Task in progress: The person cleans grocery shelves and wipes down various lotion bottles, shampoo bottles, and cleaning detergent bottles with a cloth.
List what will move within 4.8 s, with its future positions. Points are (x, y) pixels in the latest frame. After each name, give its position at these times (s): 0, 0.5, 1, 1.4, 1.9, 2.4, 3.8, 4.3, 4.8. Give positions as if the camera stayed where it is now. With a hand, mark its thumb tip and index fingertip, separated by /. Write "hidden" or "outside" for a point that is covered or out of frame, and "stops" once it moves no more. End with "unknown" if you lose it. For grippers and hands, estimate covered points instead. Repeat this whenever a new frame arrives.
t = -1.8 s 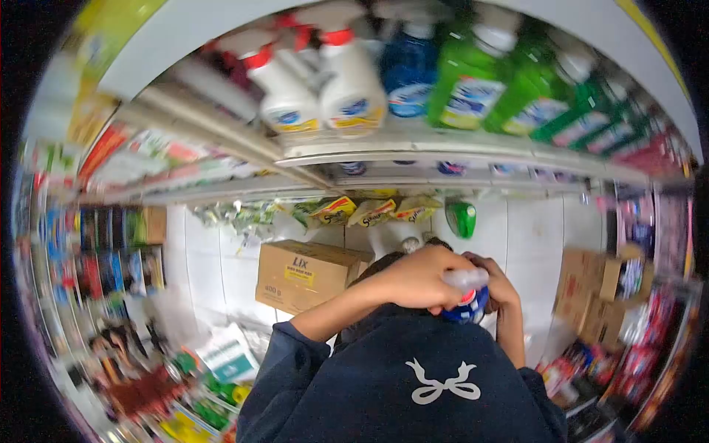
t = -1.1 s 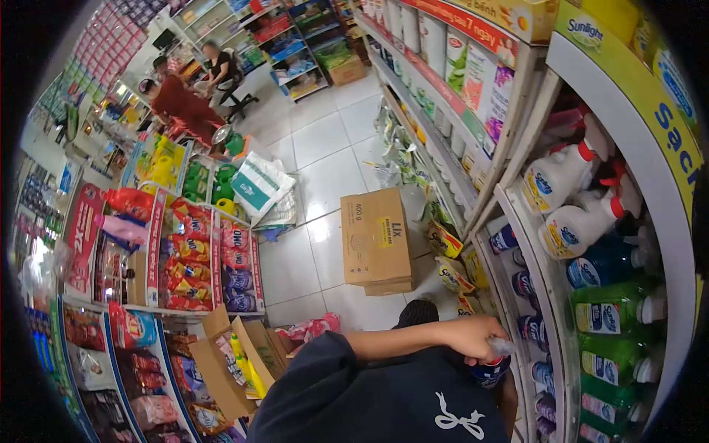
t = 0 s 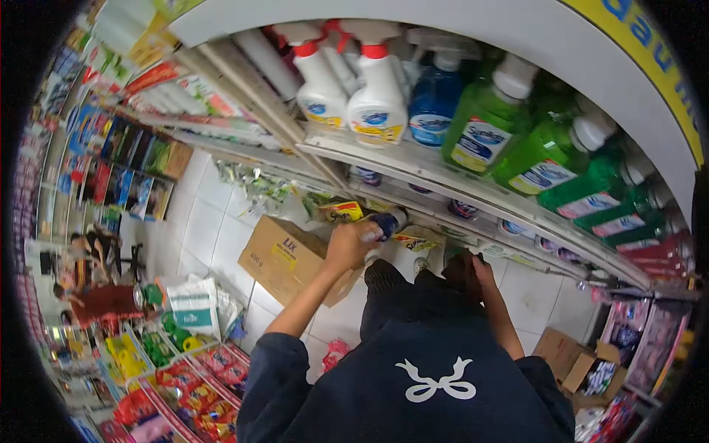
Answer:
dark blue Vim spray bottle: (383, 225) (393, 186) (392, 182) (391, 179) stops
dark blue Vim bottle with red cap: (463, 210) (463, 210) hidden hidden hidden (442, 216) (276, 312) (268, 290) (266, 288)
brown cloth: (463, 275) (483, 302) (487, 316) (488, 314) hidden hidden hidden (275, 273) (266, 272)
left hand: (378, 239)/(378, 230) (391, 190)/(398, 181) (393, 177)/(394, 166) (450, 209)/(452, 196) (479, 219)/(479, 210) (444, 241)/(435, 234) (275, 309)/(266, 306) (260, 296)/(258, 300) (253, 286)/(248, 287)
right hand: (472, 254)/(468, 261) (501, 290)/(490, 289) (502, 309)/(492, 304) (502, 305)/(493, 301) (487, 275)/(481, 278) (425, 235)/(420, 241) (292, 282)/(290, 289) (281, 282)/(281, 277) (270, 280)/(271, 271)

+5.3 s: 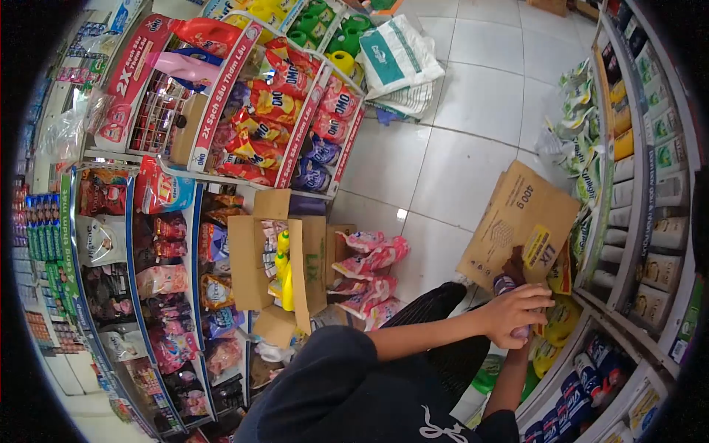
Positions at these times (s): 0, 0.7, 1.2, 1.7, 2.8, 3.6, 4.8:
dark blue Vim bottle with red cap: (511, 303) (507, 307) (509, 322) (532, 318) (492, 313) (523, 437) (558, 426)
brown cloth: (514, 269) (491, 273) (494, 276) (529, 308) (509, 293) hidden (541, 427)
left hand: (521, 338)/(541, 319) (506, 349)/(535, 327) (507, 347)/(534, 324) (523, 336)/(540, 313) (480, 335)/(478, 317) outside (479, 422)/(485, 415)
right hand: (527, 302)/(520, 291) (509, 291)/(510, 276) (516, 308)/(512, 300) (535, 304)/(526, 294) (507, 291)/(509, 283) (506, 442)/(523, 437) (550, 433)/(557, 434)

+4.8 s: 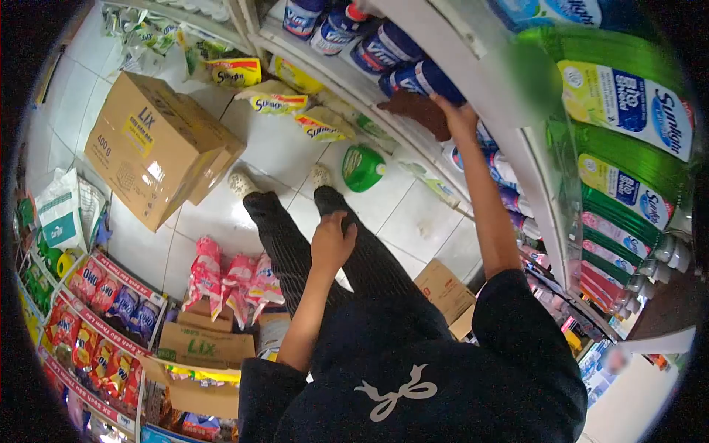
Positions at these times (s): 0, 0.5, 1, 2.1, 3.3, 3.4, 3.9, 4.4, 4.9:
white Vim bottle with blue label and red cap: (487, 166) (487, 166) (477, 161) (482, 172) (157, 166) (139, 169) (106, 178) (103, 176) (99, 183)
brown cloth: (417, 112) (383, 191) (347, 223) (329, 247) (214, 251) (190, 241) (80, 205) (83, 191) (108, 175)
left hand: (351, 226)/(343, 214) (379, 202)/(383, 208) (333, 229)/(345, 229) (311, 247)/(323, 243) (202, 261)/(208, 256) (180, 256)/(188, 251) (79, 211)/(80, 204) (88, 207)/(87, 189) (97, 175)/(111, 163)
right hand: (433, 97)/(449, 84) (393, 181)/(394, 163) (492, 172)/(519, 168) (502, 179)/(521, 175) (152, 183)/(153, 140) (130, 185)/(132, 149) (96, 200)/(82, 163) (82, 203)/(83, 156) (81, 221)/(81, 165)

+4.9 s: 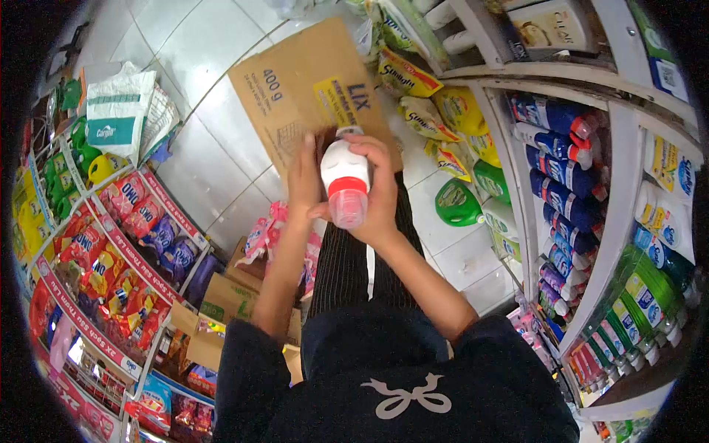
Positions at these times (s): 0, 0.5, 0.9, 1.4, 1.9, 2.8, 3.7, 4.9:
white Vim bottle with blue label and red cap: (346, 173) (346, 169) (356, 185) (341, 172) (340, 178) (339, 177) (334, 173) (357, 169)
brown cloth: (322, 150) (309, 168) (340, 140) (333, 131) (320, 153) (320, 153) hidden (403, 281)
left hand: (308, 143)/(326, 135) (289, 178)/(303, 164) (329, 156)/(343, 147) (328, 161)/(337, 149) (310, 161)/(319, 132) (317, 156)/(328, 140) (333, 163)/(345, 153) (350, 198)/(315, 158)
right hand: (309, 214)/(355, 148) (310, 218)/(348, 145) (328, 241)/(360, 146) (312, 230)/(354, 145) (327, 232)/(348, 145) (326, 226)/(353, 145) (314, 222)/(343, 144) (397, 250)/(388, 252)

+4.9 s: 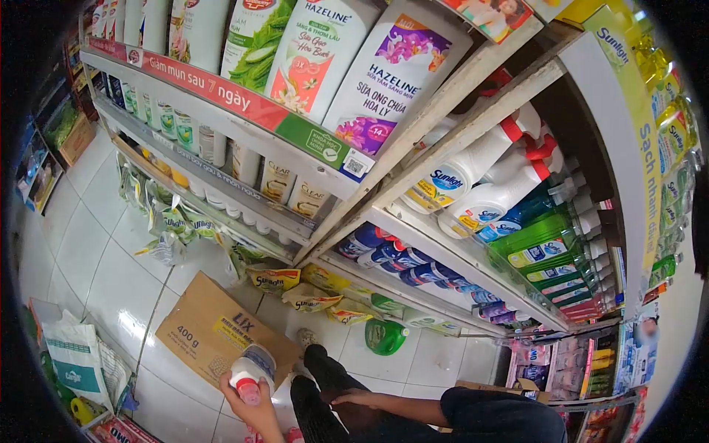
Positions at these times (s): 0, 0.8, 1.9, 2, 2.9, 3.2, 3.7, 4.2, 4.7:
white Vim bottle with blue label and red cap: (253, 371) (247, 399) (244, 381) (244, 378) (245, 377) (243, 386) (249, 381) (252, 392) (298, 388)
brown cloth: (357, 416) (238, 347) (251, 337) (252, 333) (257, 346) (242, 356) (277, 378) (272, 372) (325, 378)
left hand: (260, 387)/(228, 375) (244, 431)/(243, 421) (249, 401)/(217, 398) (247, 398)/(216, 396) (261, 383)/(224, 376) (261, 392)/(220, 385) (261, 385)/(223, 379) (263, 397)/(232, 389) (323, 393)/(285, 387)
right hand: (333, 401)/(332, 406) (243, 366)/(247, 360) (238, 337)/(238, 337) (237, 332)/(238, 333) (241, 346)/(239, 342) (248, 365)/(242, 357) (267, 354)/(265, 353) (276, 384)/(277, 374) (320, 402)/(310, 372)

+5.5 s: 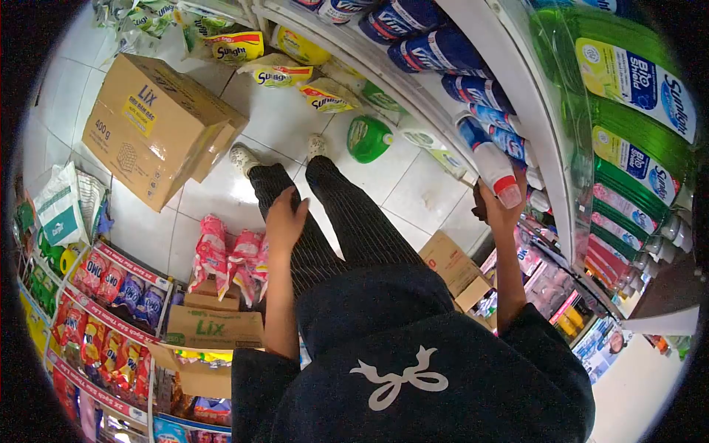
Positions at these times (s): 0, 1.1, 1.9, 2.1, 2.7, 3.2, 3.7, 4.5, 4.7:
white Vim bottle with blue label and red cap: (487, 161) (496, 138) (496, 138) (496, 138) hidden hidden hidden hidden hidden
brown cloth: (481, 202) (455, 184) (393, 248) (399, 196) (309, 154) (146, 131) (128, 193) (114, 125) (105, 71)
left hand: (307, 201)/(293, 188) (344, 311)/(346, 310) (346, 307)/(343, 306) (317, 309)/(316, 307) (290, 295)/(277, 285) (219, 259)/(219, 256) (157, 237)/(158, 233) (164, 195)/(129, 187) (165, 193)/(132, 185)
right hand: (481, 182)/(506, 165) (455, 184)/(461, 169) (430, 239)/(409, 226) (417, 185)/(417, 173) (299, 144)/(315, 128) (144, 128)/(165, 111) (121, 216)/(124, 203) (131, 144)/(120, 139) (115, 93)/(102, 81)

